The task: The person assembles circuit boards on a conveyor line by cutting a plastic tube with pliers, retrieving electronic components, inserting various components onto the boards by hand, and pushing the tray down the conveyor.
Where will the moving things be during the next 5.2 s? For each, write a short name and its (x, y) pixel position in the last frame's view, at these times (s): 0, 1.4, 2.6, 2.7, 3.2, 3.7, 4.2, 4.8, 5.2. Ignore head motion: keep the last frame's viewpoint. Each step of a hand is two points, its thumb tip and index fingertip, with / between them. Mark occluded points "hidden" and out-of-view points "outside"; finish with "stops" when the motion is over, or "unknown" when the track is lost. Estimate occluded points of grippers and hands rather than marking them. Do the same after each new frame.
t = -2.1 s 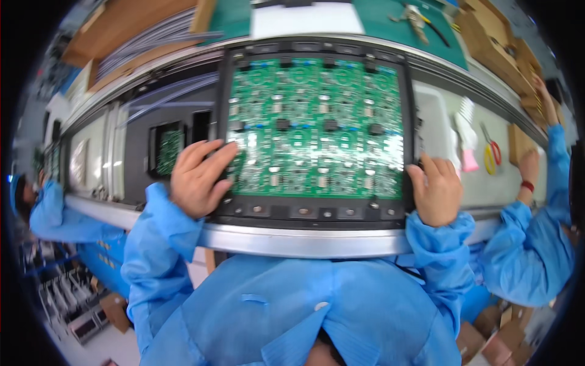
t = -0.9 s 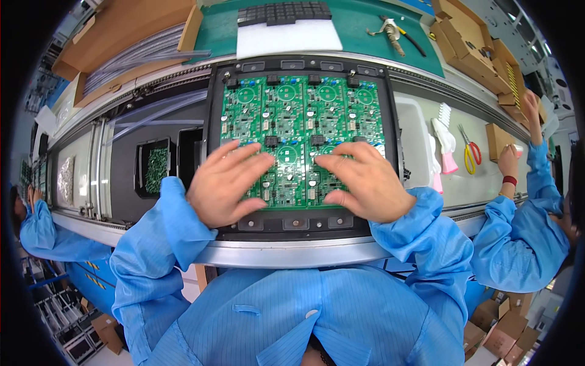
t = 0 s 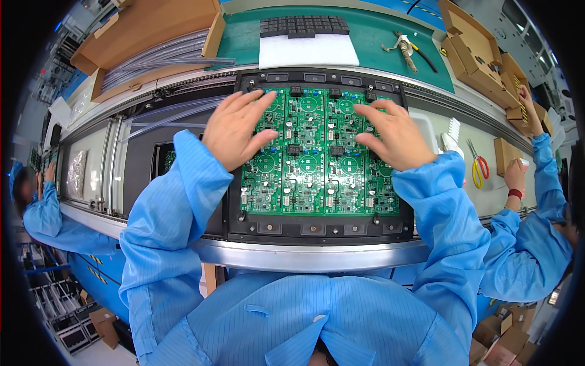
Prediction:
small black capacitor: hidden hidden hidden hidden hidden (406, 136) (367, 104) (362, 105) (359, 105)
left hand: (275, 135)/(272, 95) (182, 164)/(182, 161) (343, 102)/(341, 104) (343, 102)/(341, 104) (349, 106)/(347, 105) (227, 107)/(225, 103) (187, 177)/(188, 174) (188, 173)/(188, 172) (194, 171)/(195, 170)
right hand: (361, 138)/(358, 110) (387, 149)/(392, 152) (393, 165)/(388, 159) (393, 165)/(388, 160) (395, 162)/(390, 156) (406, 143)/(402, 133) (375, 110)/(371, 102) (367, 106)/(366, 102) (367, 105)/(365, 101)

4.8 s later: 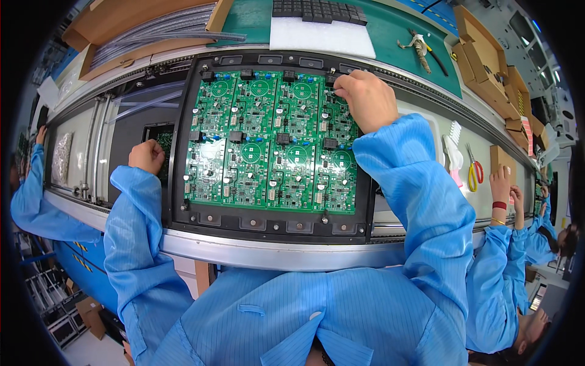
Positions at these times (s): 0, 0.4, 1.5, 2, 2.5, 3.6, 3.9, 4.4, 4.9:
small black capacitor: hidden hidden hidden hidden hidden (361, 100) (299, 83) stops
left hand: (157, 157)/(157, 156) (163, 155)/(163, 154) (227, 96)/(234, 90) (283, 87)/(284, 87) (283, 83)/(281, 85) (161, 162)/(160, 158) (164, 163)/(162, 160) (161, 156)/(162, 153) (163, 123)/(166, 115)
right hand: (343, 92)/(342, 88) (343, 91)/(340, 87) (346, 87)/(352, 84) (374, 151)/(370, 145) (377, 152)/(371, 145) (366, 105)/(360, 94) (313, 82)/(307, 78) (308, 83)/(304, 80) (305, 83)/(304, 79)

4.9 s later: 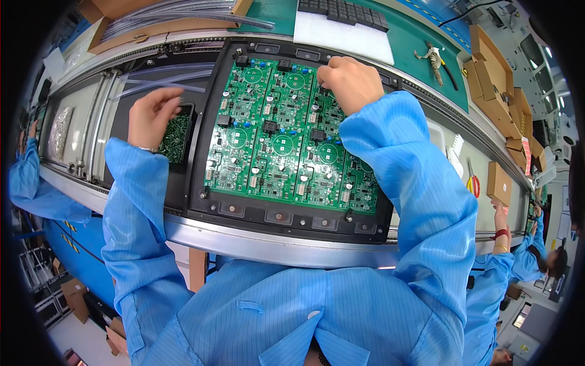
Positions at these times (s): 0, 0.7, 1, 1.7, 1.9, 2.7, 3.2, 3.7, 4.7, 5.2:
small black capacitor: hidden hidden hidden (410, 121) (385, 113) (292, 70) (288, 76) stops
left hand: (179, 106)/(182, 98) (271, 75)/(271, 75) (274, 75)/(273, 75) (278, 77)/(278, 77) (278, 79)/(278, 75) (168, 150)/(169, 147) (167, 151)/(167, 150) (163, 143)/(165, 141) (236, 75)/(237, 74) (240, 75)/(238, 75)
right hand: (331, 82)/(330, 78) (389, 165)/(391, 159) (395, 165)/(391, 159) (414, 127)/(412, 117) (393, 115)/(388, 106) (305, 75)/(300, 69) (302, 72)/(293, 69) (299, 73)/(292, 69) (395, 155)/(396, 153) (396, 158)/(394, 152)

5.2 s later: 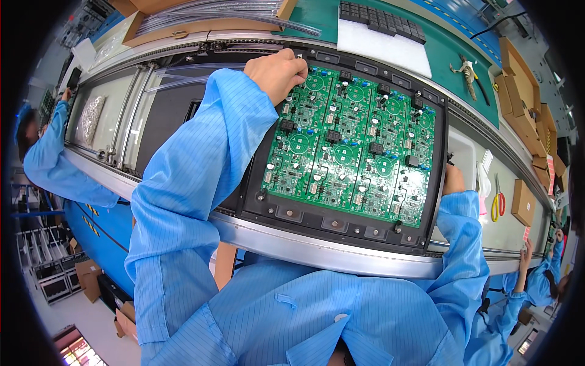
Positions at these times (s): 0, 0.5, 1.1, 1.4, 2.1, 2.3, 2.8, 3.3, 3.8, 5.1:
small black capacitor: hidden (456, 139) (378, 99) (319, 73) (310, 77) stops
left hand: (298, 77)/(296, 77) (290, 79)/(298, 69) (213, 142)/(213, 138) (213, 139)/(214, 137) (213, 136)/(217, 131) (212, 136)/(217, 130) (212, 135)/(219, 130) (212, 134)/(217, 129) (281, 137)/(286, 130) (400, 170)/(401, 171)
right hand: (436, 174)/(435, 169) (459, 145)/(456, 133) (383, 107)/(376, 93) (334, 78)/(328, 73) (322, 75)/(319, 72) (324, 74)/(317, 71) (328, 74)/(322, 73) (322, 74)/(319, 72) (452, 159)/(452, 156) (431, 187)/(426, 182)

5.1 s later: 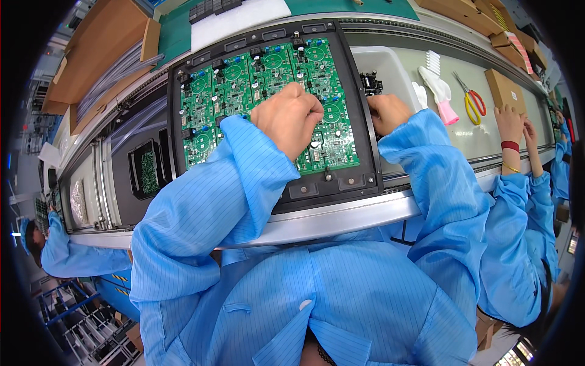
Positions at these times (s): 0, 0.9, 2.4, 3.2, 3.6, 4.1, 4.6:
small black capacitor: hidden (372, 105) (303, 111) (303, 111) (301, 113) (312, 112) (312, 112)
left hand: (310, 116)/(311, 116) (309, 115)/(311, 116) (151, 177)/(153, 175) (155, 141)/(155, 134) (232, 130)/(233, 126) (266, 116)/(268, 114) (270, 118)/(269, 118)
right hand: (374, 117)/(367, 113) (377, 113)/(370, 105) (334, 107)/(334, 104) (337, 105)/(338, 103) (332, 106)/(336, 103) (376, 81)/(378, 81) (372, 116)/(372, 116)

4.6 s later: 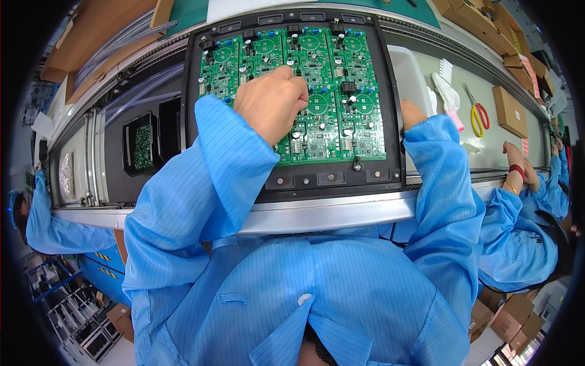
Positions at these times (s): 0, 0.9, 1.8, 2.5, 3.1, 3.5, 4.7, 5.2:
small black capacitor: hidden (416, 83) (314, 100) stops
small black capacitor: hidden hidden hidden hidden hidden hidden (407, 83) (322, 97)
left hand: (294, 101)/(293, 101) (158, 111)/(157, 105) (147, 146)/(147, 144) (145, 127)/(146, 124) (259, 110)/(260, 106) (264, 109)/(264, 107) (151, 153)/(153, 147) (154, 149)/(154, 146)
right hand: (387, 114)/(386, 115) (415, 88)/(413, 75) (329, 99)/(324, 93) (402, 72)/(404, 68) (408, 112)/(405, 104) (407, 110)/(405, 103) (408, 93)/(408, 75) (331, 105)/(323, 93)

